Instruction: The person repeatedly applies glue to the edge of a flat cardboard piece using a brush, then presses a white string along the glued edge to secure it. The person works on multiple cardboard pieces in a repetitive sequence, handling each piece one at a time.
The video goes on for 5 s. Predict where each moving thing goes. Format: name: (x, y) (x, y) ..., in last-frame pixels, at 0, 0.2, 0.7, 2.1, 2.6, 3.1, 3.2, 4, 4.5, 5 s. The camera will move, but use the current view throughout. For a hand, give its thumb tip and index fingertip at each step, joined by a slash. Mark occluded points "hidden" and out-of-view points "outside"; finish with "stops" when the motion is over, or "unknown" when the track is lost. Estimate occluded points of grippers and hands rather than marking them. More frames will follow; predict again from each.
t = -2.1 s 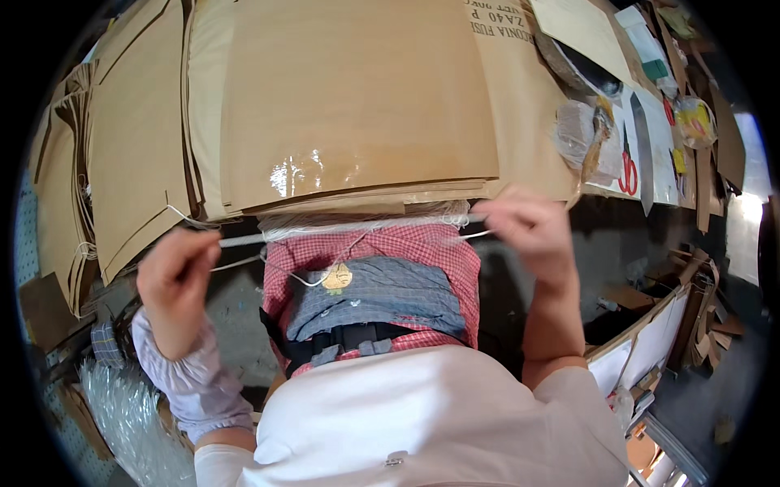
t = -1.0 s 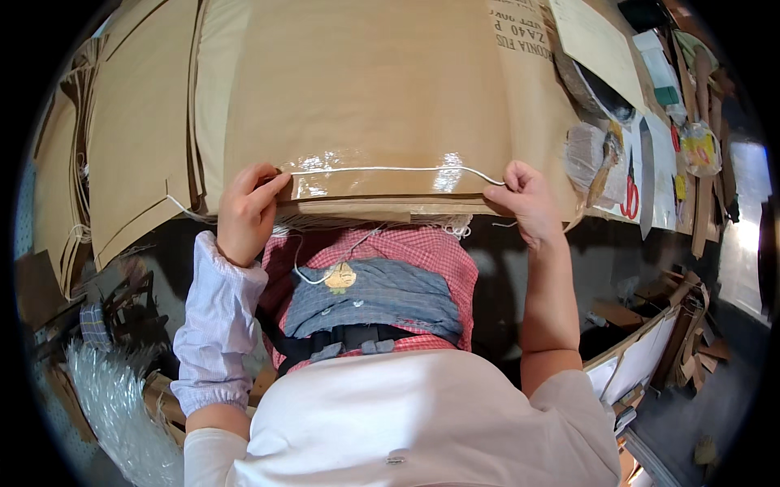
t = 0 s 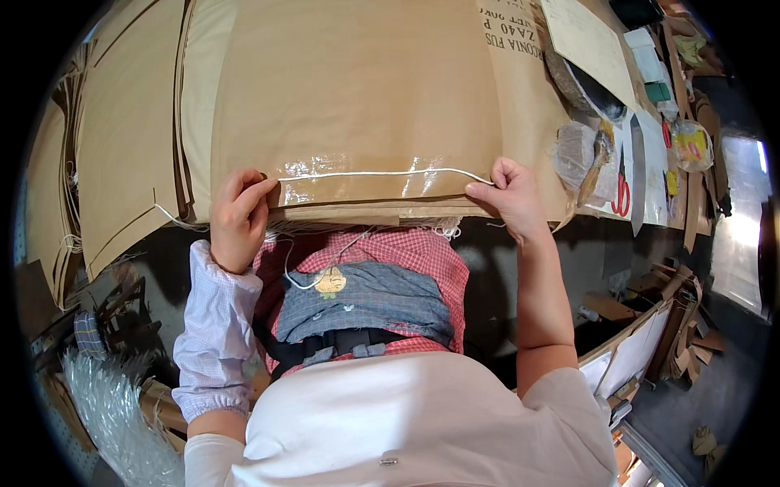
flat brown paper bag: (360, 83) (360, 83) (360, 83) (360, 83) (360, 83) (342, 55) (342, 56) (348, 37) stops
white string: (378, 173) (377, 172) (380, 172) (379, 168) (380, 171) (412, 170) (418, 170) (468, 170) (483, 163) (481, 163)
left hand: (259, 198)/(270, 180) (257, 198)/(268, 180) (256, 199)/(266, 180) (253, 198)/(264, 179) (256, 200)/(266, 182) (262, 179)/(254, 175) (257, 174)/(248, 167) (238, 188)/(226, 158) (245, 184)/(236, 155) (242, 183)/(234, 157)
right hand: (470, 186)/(503, 188) (474, 182)/(509, 185) (467, 186)/(506, 187) (467, 181)/(506, 181) (481, 163)/(491, 161) (457, 159)/(459, 160) (460, 155)/(462, 145) (479, 165)/(500, 146) (477, 163)/(492, 159) (475, 164)/(492, 158)

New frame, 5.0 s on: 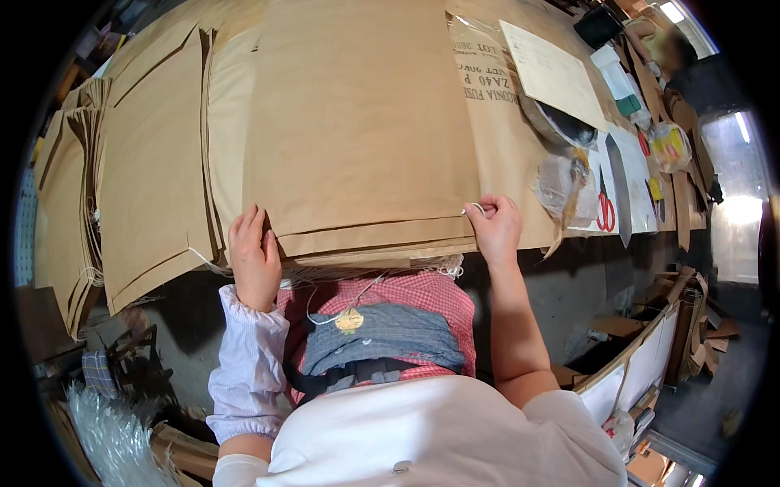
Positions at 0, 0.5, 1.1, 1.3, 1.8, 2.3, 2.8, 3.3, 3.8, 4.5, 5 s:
flat brown paper bag: (356, 103) (356, 103) (306, 107) (168, 144) (143, 171) (153, 164) stops
wooden-handled glue brush: (573, 197) (573, 197) (573, 197) (573, 197) (573, 197) (589, 188) (599, 128) (606, 126) (308, 226) (453, 198) (580, 175)
white string: (473, 206) (476, 204) (442, 214) (284, 214) (199, 258) stops
left hand: (267, 233)/(260, 210) (269, 234)/(262, 211) (228, 263)/(227, 275) (127, 300)/(134, 305) (151, 279)/(146, 278) (303, 260)/(296, 248) (321, 300)/(321, 294) (312, 294)/(310, 289) (281, 289)/(279, 276) (282, 290)/(280, 282) (278, 280)/(275, 281)
right hand: (468, 208)/(483, 201) (470, 205)/(486, 195) (450, 209)/(454, 193) (307, 207)/(303, 178) (385, 276)/(376, 270) (586, 192)/(589, 180) (600, 117)/(600, 129) (615, 112)/(610, 127) (324, 229)/(317, 216) (449, 193)/(457, 195) (580, 182)/(581, 169)

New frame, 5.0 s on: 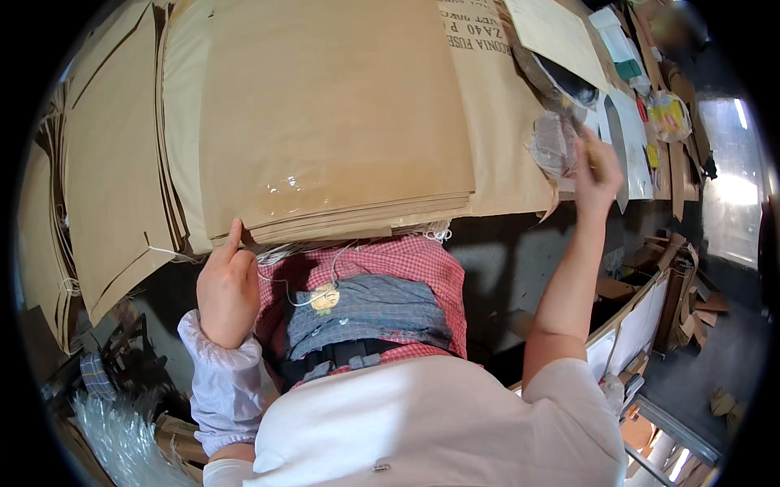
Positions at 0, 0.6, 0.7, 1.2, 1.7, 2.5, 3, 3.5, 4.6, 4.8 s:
flat brown paper bag: (331, 91) (331, 91) (331, 91) (331, 91) (323, 78) (320, 68) (320, 68) (321, 63) (108, 166) (108, 166)
wooden-handled glue brush: (583, 136) (561, 156) (561, 156) (561, 156) (561, 156) (561, 156) (561, 156) (561, 156) (558, 162) (557, 162)
white string: hidden (343, 224) (349, 182) (349, 184) (337, 187) (163, 248) stops
left hand: (248, 263)/(245, 264) (196, 263)/(197, 250) (214, 221)/(214, 212) (229, 206)/(224, 201) (249, 228)/(252, 206) (323, 218)/(296, 182) (275, 222)/(222, 178) (220, 201)/(213, 195) (212, 276)/(205, 278) (294, 290)/(294, 283)
right hand: (581, 144)/(583, 130) (487, 217)/(477, 207) (484, 172)/(479, 167) (456, 188)/(468, 182) (439, 176)/(438, 172) (429, 154)/(443, 150) (422, 178)/(465, 140) (495, 171)/(487, 147) (519, 166)/(509, 144) (571, 176)/(564, 150)

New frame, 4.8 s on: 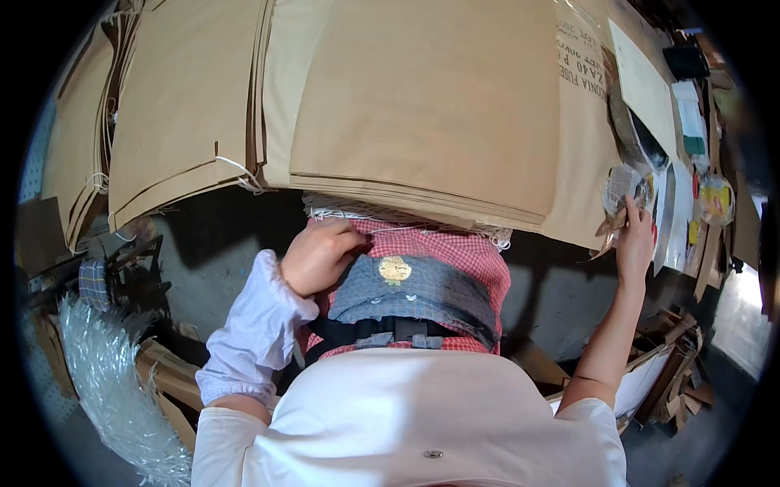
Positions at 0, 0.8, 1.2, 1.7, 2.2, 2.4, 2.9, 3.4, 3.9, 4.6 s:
flat brown paper bag: (433, 75) (433, 75) (433, 75) (433, 75) (433, 75) (433, 75) (433, 75) (433, 75) (438, 58) (453, 60)
wooden-handled glue brush: (623, 213) (403, 150) (543, 179) (653, 189) (626, 200) stops
white string: (388, 230) hidden hidden hidden (359, 261) (412, 289) (446, 158) (446, 166) (426, 167) (561, 215)
left hand: (353, 253)/(355, 247) (328, 224)/(328, 217) (326, 212)/(327, 204) (331, 209)/(326, 212) (328, 288)/(330, 277) (413, 295)/(422, 286) (312, 140)/(311, 137) (316, 136)/(321, 124) (334, 175)/(342, 152) (367, 183)/(333, 119)
right hand: (628, 229)/(629, 203) (391, 135)/(395, 147) (540, 163)/(546, 180) (649, 195)/(654, 184) (467, 283)/(463, 254) (416, 310)/(401, 266) (552, 193)/(548, 191) (530, 201)/(545, 198) (519, 188)/(520, 185) (479, 192)/(517, 159)

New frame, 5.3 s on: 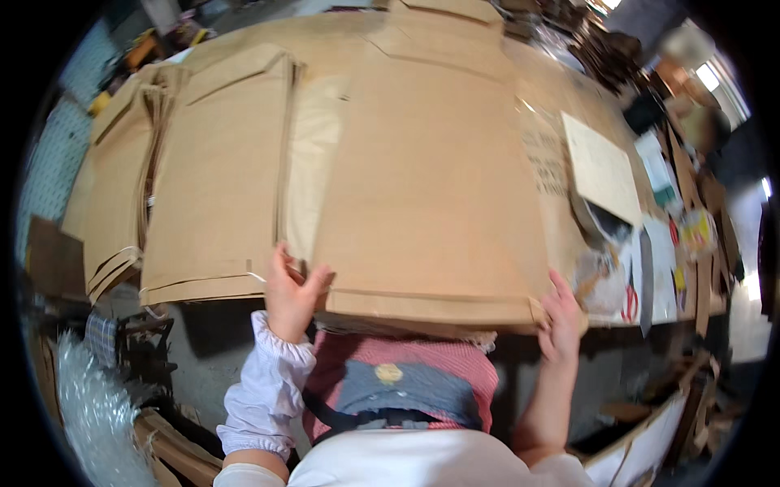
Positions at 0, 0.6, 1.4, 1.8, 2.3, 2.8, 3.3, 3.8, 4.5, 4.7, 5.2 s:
flat brown paper bag: (433, 170) (206, 173) (223, 183) stops
wooden-handled glue brush: (594, 278) (594, 278) (590, 283) (647, 237) (632, 225) (567, 267) (393, 297) (494, 295) (595, 291) stops
white string: (396, 293) (278, 270) (259, 284) stops
white string: hidden hidden hidden hidden hidden (381, 337) hidden hidden (409, 353) (387, 390) (429, 289)
left hand: (323, 271)/(310, 256) (128, 280)/(132, 281) (291, 324)/(294, 315) (361, 333)/(365, 318) (355, 342)/(354, 342) (342, 350)/(347, 343) (337, 332)/(334, 328) (334, 330)/(332, 325) (346, 372)/(346, 370) (360, 392)/(356, 387) (330, 279)/(327, 275)
right hand: (535, 298)/(536, 277) (284, 259)/(276, 233) (589, 302)/(597, 272) (644, 229)/(641, 239) (634, 213)/(634, 231) (583, 269)/(585, 261) (388, 302)/(385, 288) (488, 290)/(491, 293) (583, 308)/(583, 291) (443, 374)/(435, 366) (506, 298)/(509, 295)

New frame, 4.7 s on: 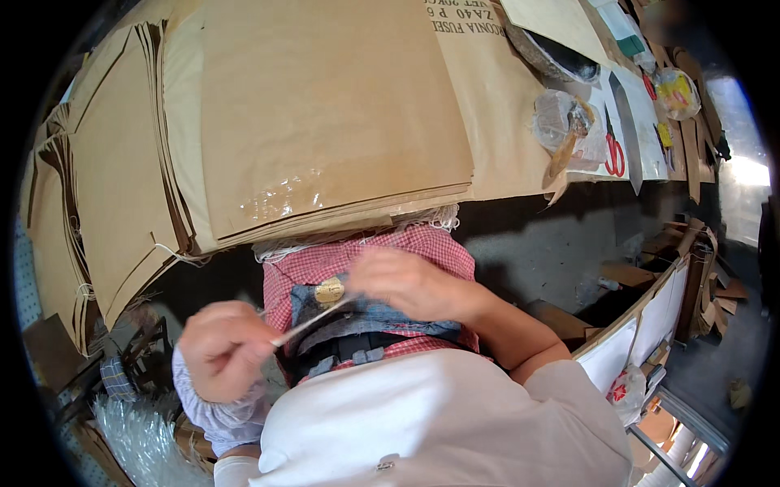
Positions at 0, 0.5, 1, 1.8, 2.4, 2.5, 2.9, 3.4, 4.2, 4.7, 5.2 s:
flat brown paper bag: (329, 88) (329, 88) (329, 88) (310, 81) (310, 72) (310, 72) (301, 66) (108, 182) (117, 187) stops
wooden-handled glue brush: (565, 146) (565, 146) (565, 146) (565, 146) (565, 146) (565, 146) (565, 146) (565, 146) (561, 148) (388, 187) (326, 169)
white string: (314, 319) (344, 177) (347, 179) (482, 196) (452, 160) (441, 158) (327, 184) (205, 227) (189, 249) stops
left hand: (266, 337)/(262, 332) (235, 211)/(232, 208) (235, 225)/(236, 210) (242, 199)/(231, 184) (262, 216)/(219, 189) (264, 214)/(222, 188) (236, 223)/(240, 234) (99, 321)/(106, 320) (301, 269)/(298, 262) (302, 276)/(299, 272) (261, 253)/(259, 244)
right hand: (386, 276)/(372, 269) (448, 162)/(451, 158) (444, 172)/(459, 165) (416, 151)/(419, 127) (446, 157)/(464, 142) (445, 153)/(460, 139) (492, 167)/(487, 138) (206, 204)/(198, 183) (578, 151)/(567, 124) (400, 157)/(396, 154) (326, 154)/(342, 161)

